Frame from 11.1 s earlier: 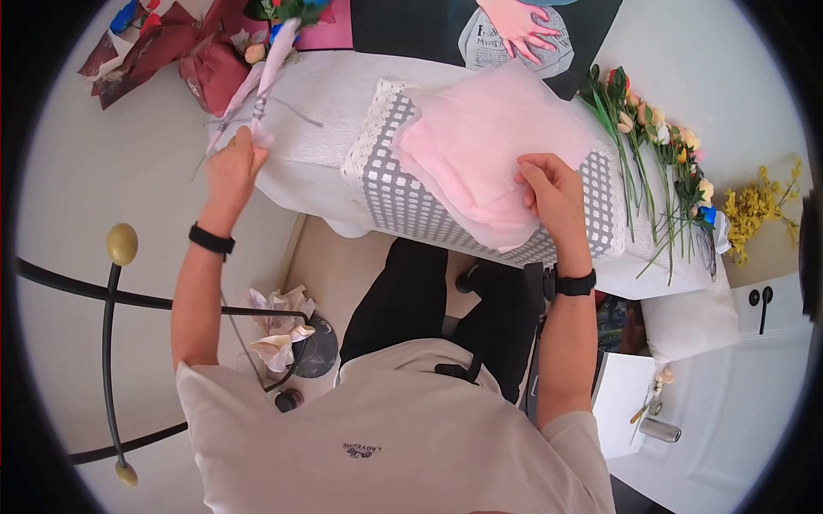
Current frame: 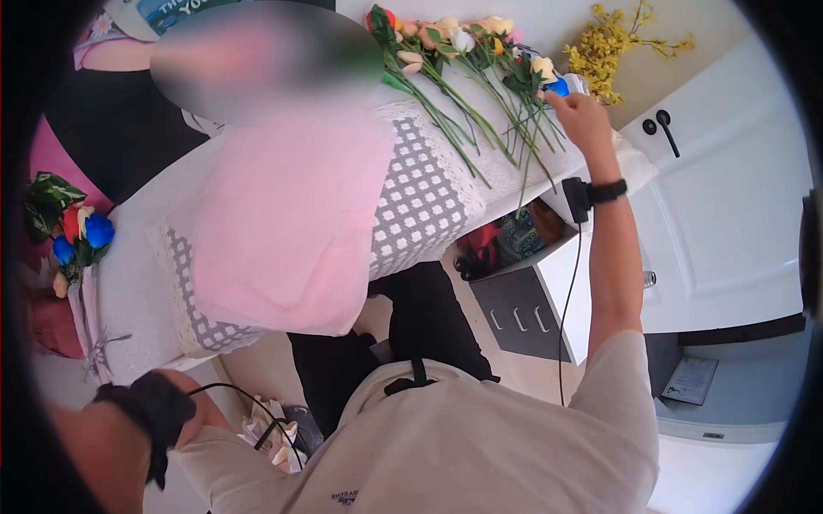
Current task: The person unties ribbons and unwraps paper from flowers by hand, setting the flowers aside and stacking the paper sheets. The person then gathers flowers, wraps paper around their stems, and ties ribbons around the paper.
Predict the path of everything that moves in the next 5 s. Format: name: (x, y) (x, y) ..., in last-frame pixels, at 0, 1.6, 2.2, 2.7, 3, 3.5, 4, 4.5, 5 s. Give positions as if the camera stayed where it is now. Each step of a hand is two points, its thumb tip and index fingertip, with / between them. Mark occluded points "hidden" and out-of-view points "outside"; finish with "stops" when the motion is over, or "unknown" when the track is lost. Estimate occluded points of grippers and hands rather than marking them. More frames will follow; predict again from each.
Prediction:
bunch of red, blue and cream roses: (535, 109) (536, 65) (201, 216) (183, 279) (176, 286) (183, 302) stops
pink wrapping paper sheet: (293, 212) (293, 212) (293, 212) (293, 212) (293, 212) (293, 212) (293, 212) (264, 242) (260, 241)
right hand: (547, 92)/(560, 103) (526, 90)/(534, 115) (264, 259)/(287, 260) (275, 279)/(281, 272) (283, 245)/(283, 243) (306, 286)/(274, 280) (294, 284)/(289, 272) (283, 267)/(278, 251) (279, 280)/(271, 271)

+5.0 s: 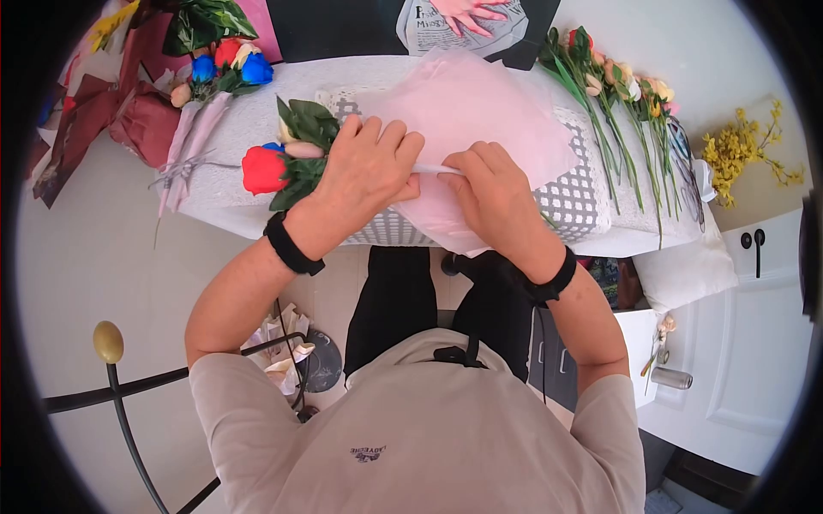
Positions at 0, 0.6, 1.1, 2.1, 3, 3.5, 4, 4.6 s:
bunch of red, blue and cream roses: (342, 157) (347, 144) (357, 144) (382, 155) (378, 131) (377, 133) (374, 126) (388, 103)
pink wrapping paper sheet: (447, 144) (453, 136) (466, 141) (481, 141) (460, 117) (460, 111) (456, 109) (474, 108)
left hand: (402, 176)/(402, 154) (420, 172)/(419, 155) (431, 171)/(440, 152) (453, 175)/(458, 158) (440, 161)/(437, 141) (430, 168)/(431, 148) (435, 158)/(429, 140) (454, 141)/(444, 123)
right hand: (449, 181)/(452, 168) (453, 176)/(453, 158) (461, 183)/(464, 171) (487, 180)/(482, 162) (473, 150)/(465, 128) (472, 141)/(460, 122) (472, 144)/(459, 129) (478, 134)/(470, 126)

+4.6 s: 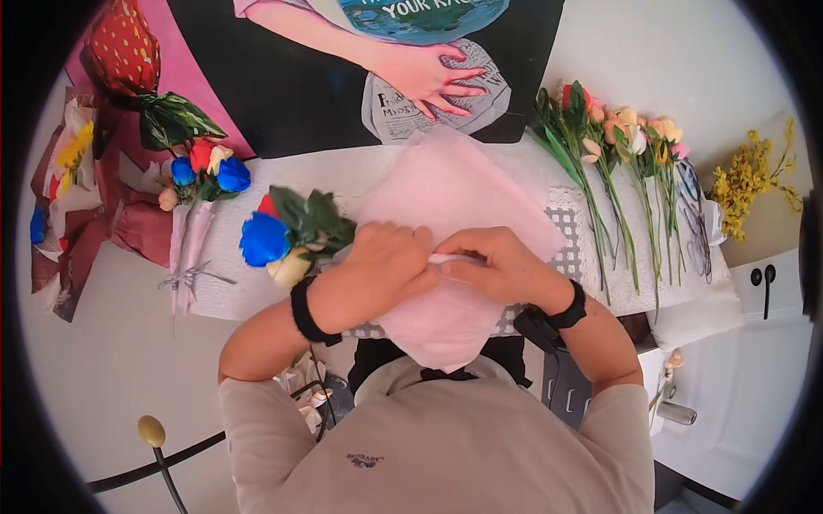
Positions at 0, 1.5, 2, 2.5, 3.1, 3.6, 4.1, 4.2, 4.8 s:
bunch of red, blue and cream roses: (354, 243) (364, 235) (368, 233) (364, 184) (290, 194) (335, 171) (311, 171) (314, 171) (326, 174)
pink wrapping paper sheet: (444, 238) (443, 212) (448, 215) (457, 201) (404, 197) (432, 166) (406, 141) (413, 144) (422, 159)
left hand: (425, 275)/(414, 255) (435, 262)/(432, 234) (434, 248)/(435, 225) (436, 228)/(445, 204) (381, 207)/(386, 183) (424, 171)/(426, 156) (398, 153)/(388, 145) (398, 155)/(395, 148) (414, 178)/(415, 164)
right hand: (447, 271)/(440, 257) (453, 245)/(445, 230) (462, 238)/(456, 228) (475, 224)/(474, 216) (484, 209)/(494, 168) (522, 204)/(531, 183) (469, 255)/(465, 200) (470, 253)/(463, 198) (479, 200)/(469, 172)

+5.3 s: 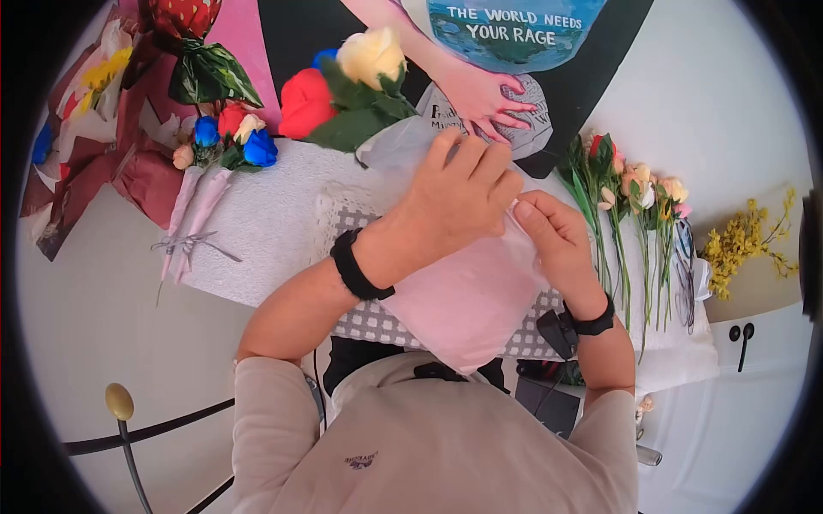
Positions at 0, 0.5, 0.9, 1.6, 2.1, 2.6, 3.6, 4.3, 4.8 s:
bunch of red, blue and cream roses: (409, 132) (409, 143) (418, 152) (422, 144) (435, 148) (419, 170) (419, 159) (413, 176) (408, 177)
pink wrapping paper sheet: (469, 186) (465, 181) (476, 191) (487, 188) (491, 186) (485, 197) (483, 191) (479, 195) (477, 198)
left hand: (490, 200)/(497, 184) (489, 196)/(495, 183) (488, 208)/(494, 192) (483, 192)/(496, 183) (485, 202)/(491, 186) (483, 212)/(491, 189) (479, 207)/(487, 186) (468, 209)/(473, 189) (453, 214)/(462, 190)
right hand: (515, 212)/(507, 212) (517, 216)/(518, 207) (520, 209)/(510, 218) (518, 227)/(522, 207) (516, 221)/(518, 198) (513, 221)/(517, 203) (508, 224)/(510, 200) (513, 215)/(515, 196) (509, 216)/(513, 203)

